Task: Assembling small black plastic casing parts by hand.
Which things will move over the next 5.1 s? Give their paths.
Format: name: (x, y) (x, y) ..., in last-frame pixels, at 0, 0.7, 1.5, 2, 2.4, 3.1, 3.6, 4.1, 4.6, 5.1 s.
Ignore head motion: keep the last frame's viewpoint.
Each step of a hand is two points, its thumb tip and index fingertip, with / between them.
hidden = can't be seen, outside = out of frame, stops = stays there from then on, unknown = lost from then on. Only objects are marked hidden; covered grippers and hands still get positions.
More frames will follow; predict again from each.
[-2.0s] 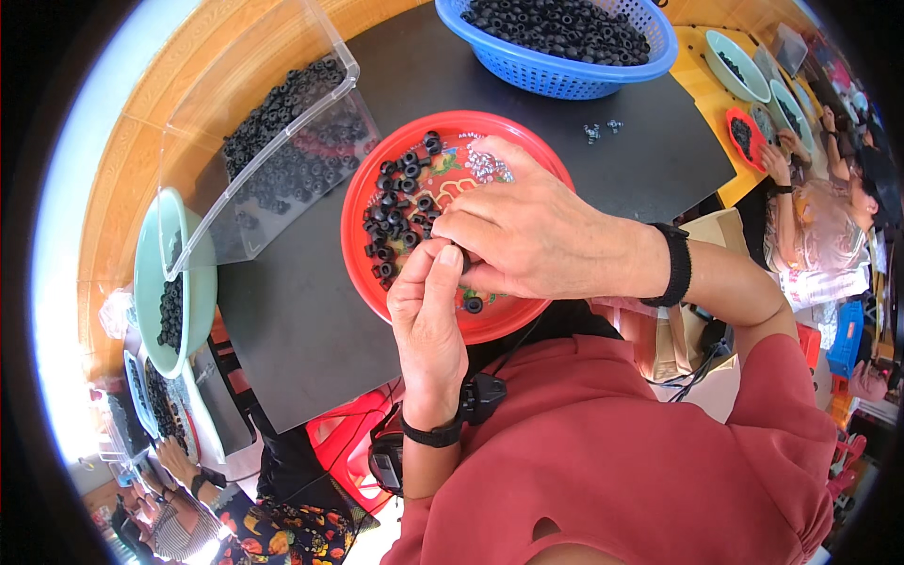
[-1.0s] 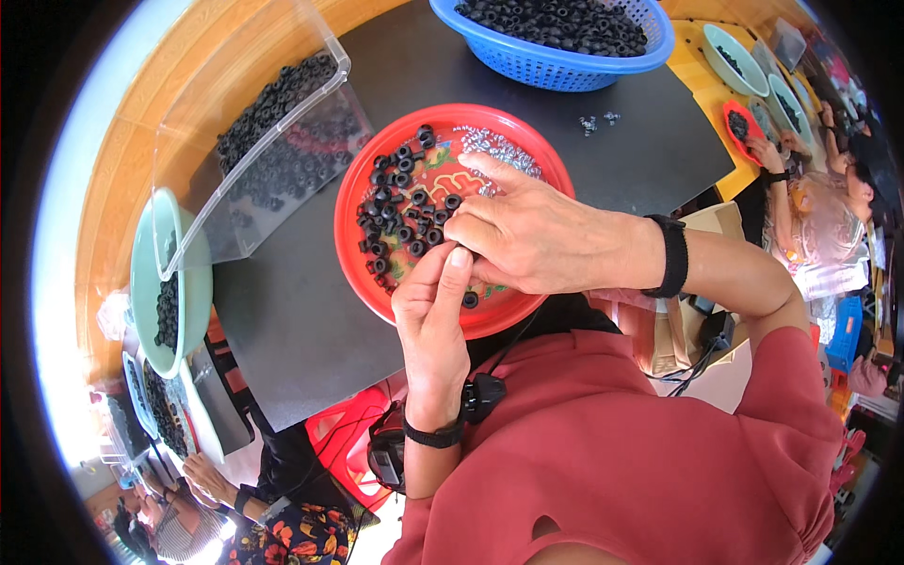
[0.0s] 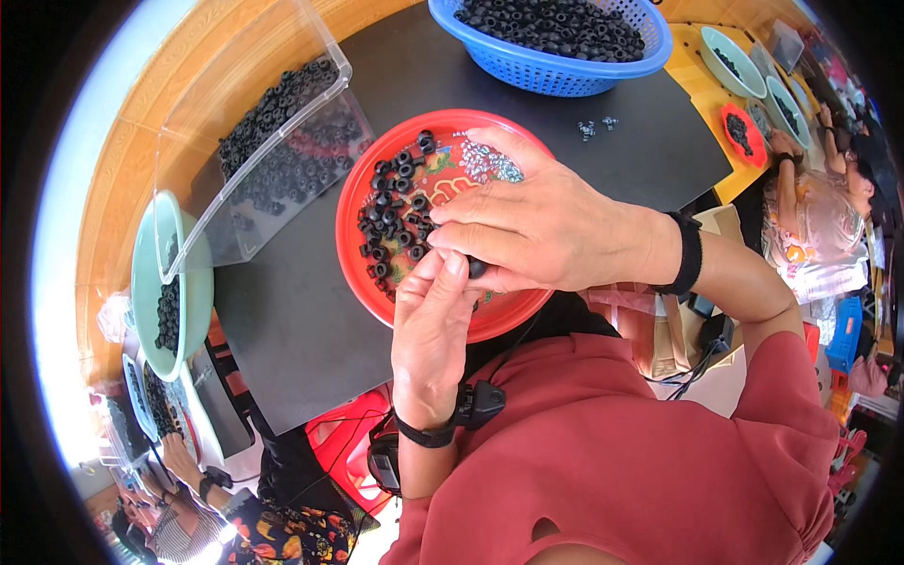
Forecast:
black plastic round casing: (476, 266) (474, 260) (472, 254) (472, 254) (339, 127) hidden hidden hidden hidden hidden
black plastic round casing: hidden hidden hidden hidden hidden hidden hidden hidden (422, 229) (382, 245)
left hand: (439, 258)/(465, 228) (468, 261)/(482, 232) (457, 261)/(474, 236) (461, 264)/(470, 232) (385, 270)/(387, 246) (416, 232)/(417, 192) (424, 223)/(423, 203) (430, 230)/(430, 211) (417, 236)/(410, 217) (376, 256)/(367, 230)
right hand: (477, 276)/(448, 238) (494, 260)/(461, 231) (483, 257)/(455, 227) (480, 252)/(453, 225) (339, 179)/(348, 128) (431, 182)/(435, 180) (437, 165)/(441, 163) (427, 182)/(436, 170) (412, 183)/(422, 171) (431, 179)/(442, 176)

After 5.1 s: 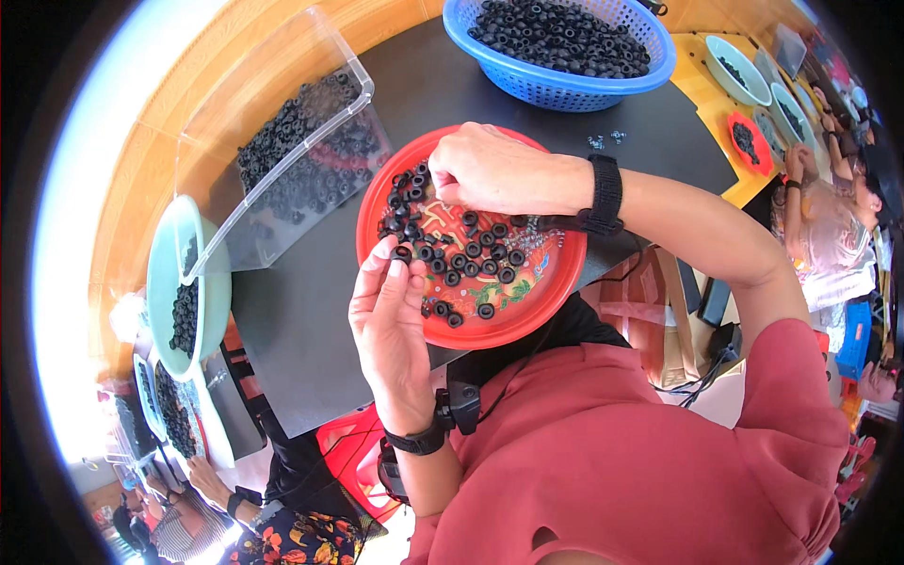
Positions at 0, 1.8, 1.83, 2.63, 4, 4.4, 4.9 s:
black plastic round casing: (401, 256) (402, 261) (402, 263) hidden (384, 271) (408, 262) (433, 268)
left hand: (395, 266)/(387, 241) (395, 271)/(388, 243) (396, 271)/(388, 242) (407, 283)/(398, 255) (365, 270)/(373, 251) (391, 267)/(405, 254) (417, 277)/(434, 263)
right hand: (448, 192)/(458, 189) (442, 216)/(444, 210) (439, 225)/(439, 221) (408, 265)/(413, 238) (438, 240)/(443, 228) (430, 270)/(422, 253) (445, 279)/(442, 259)

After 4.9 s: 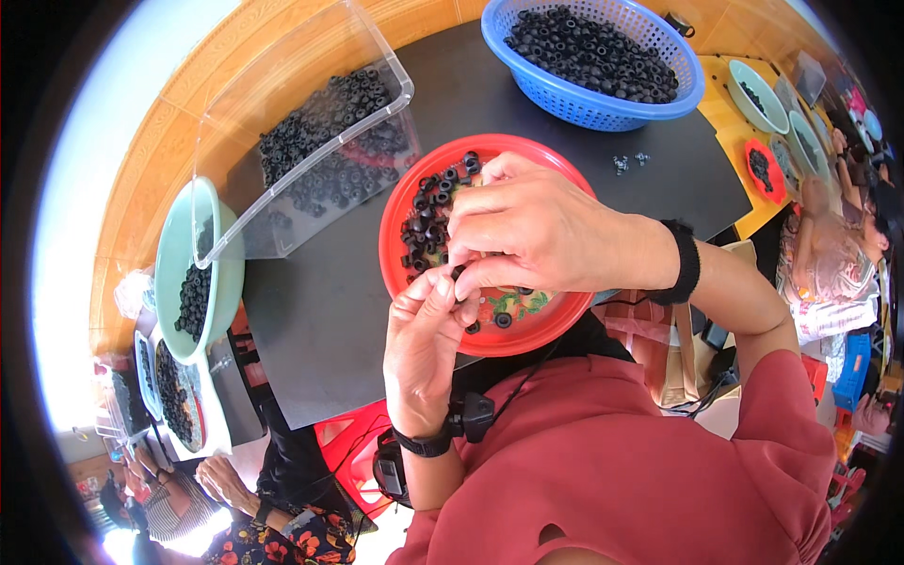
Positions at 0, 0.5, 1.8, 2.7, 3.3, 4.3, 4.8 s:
black plastic round casing: (459, 274) (457, 275) hidden (482, 257) hidden hidden hidden
left hand: (442, 282)/(459, 269) (445, 277)/(446, 238) (463, 264)/(471, 248) (476, 265)/(485, 238) (483, 272)/(492, 248) (454, 257)/(441, 230) (425, 259)/(432, 239)
right hand: (470, 286)/(469, 267) (480, 267)/(471, 245) (485, 277)/(468, 233) (500, 276)/(491, 233) (511, 273)/(496, 241) (489, 228)/(491, 219) (505, 212)/(506, 203)

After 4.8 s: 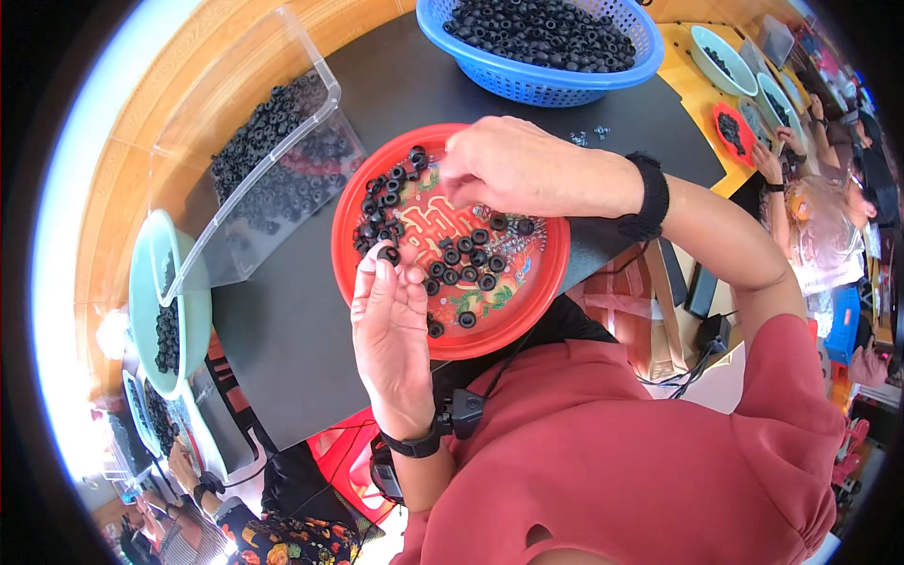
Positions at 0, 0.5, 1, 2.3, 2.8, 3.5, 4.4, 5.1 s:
black plastic round casing: (388, 256) (413, 277) hidden (407, 252) (413, 258) (390, 272) (333, 93) (315, 64)
left hand: (377, 268)/(383, 246) (399, 269)/(405, 249) (412, 253)/(417, 242) (402, 256)/(390, 214) (409, 263)/(392, 226) (369, 274)/(373, 256) (300, 91)/(324, 65) (295, 85)/(310, 53)
right hand: (456, 206)/(458, 197) (479, 210)/(481, 203) (441, 242)/(446, 230) (447, 239)/(434, 229) (445, 249)/(434, 239) (438, 236)/(446, 222) (336, 54)/(324, 42) (341, 46)/(323, 31)

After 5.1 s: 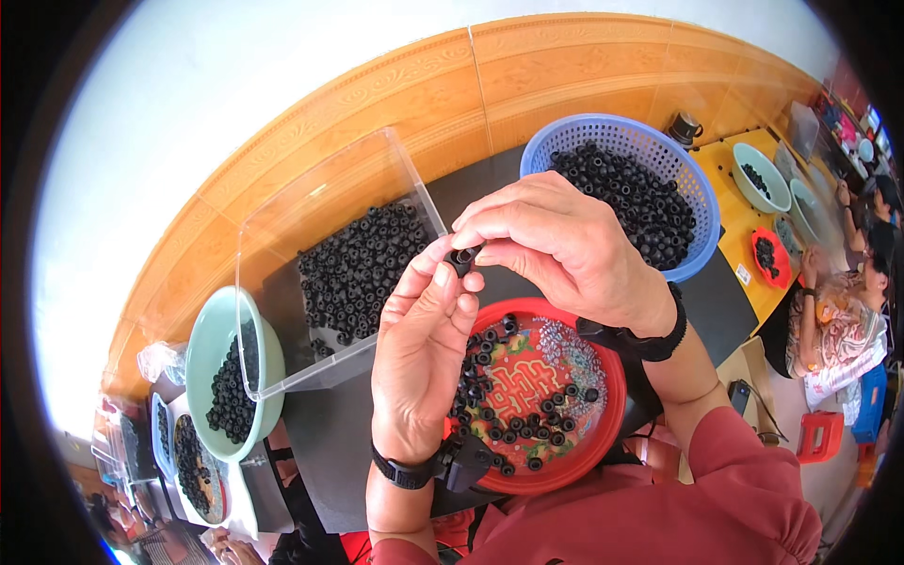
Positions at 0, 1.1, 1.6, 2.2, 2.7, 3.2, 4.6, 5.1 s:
left hand: (436, 273)/(445, 237) (427, 266)/(459, 244) (442, 273)/(480, 256) (448, 276)/(479, 271) (441, 276)/(476, 266) (440, 276)/(470, 260) (431, 267)/(465, 253) (428, 263)/(469, 253)
right hand: (487, 259)/(476, 244) (454, 293)/(445, 238) (467, 285)/(467, 231) (467, 288)/(468, 241) (460, 286)/(460, 237) (477, 278)/(464, 253) (456, 286)/(453, 236) (462, 277)/(462, 232)

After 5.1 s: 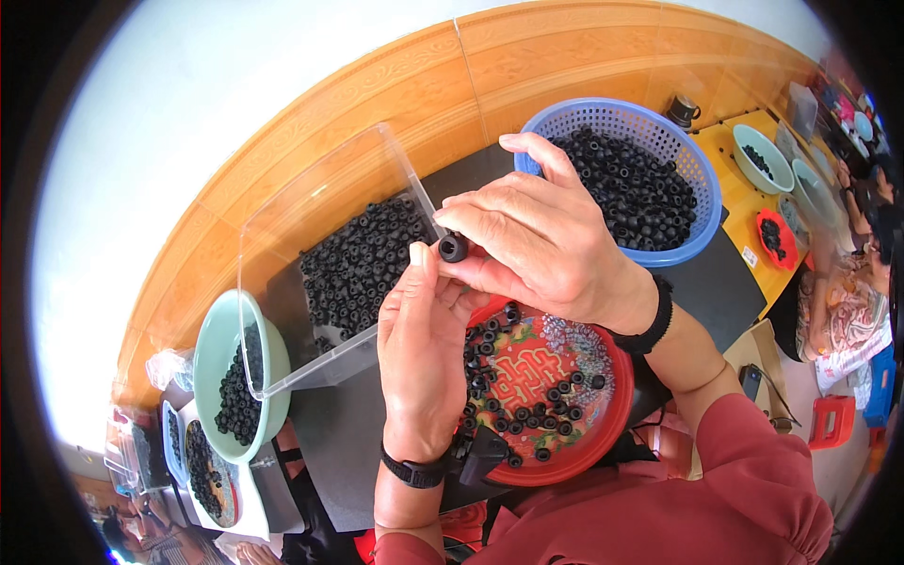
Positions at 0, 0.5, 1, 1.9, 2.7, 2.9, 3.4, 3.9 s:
black plastic round casing: (452, 247) (446, 267) (443, 266) (443, 272) (460, 263) (469, 258) (465, 264) (462, 257)
left hand: (421, 250)/(463, 239) (416, 256)/(458, 232) (416, 256)/(457, 234) (448, 276)/(437, 257) (441, 264)/(463, 245) (446, 262)/(469, 242) (442, 261)/(470, 243) (433, 258)/(459, 238)
right hand: (457, 263)/(452, 216) (447, 280)/(439, 229) (446, 277)/(436, 232) (457, 285)/(446, 234) (473, 282)/(441, 231) (477, 278)/(447, 230) (476, 286)/(447, 242) (468, 280)/(440, 228)

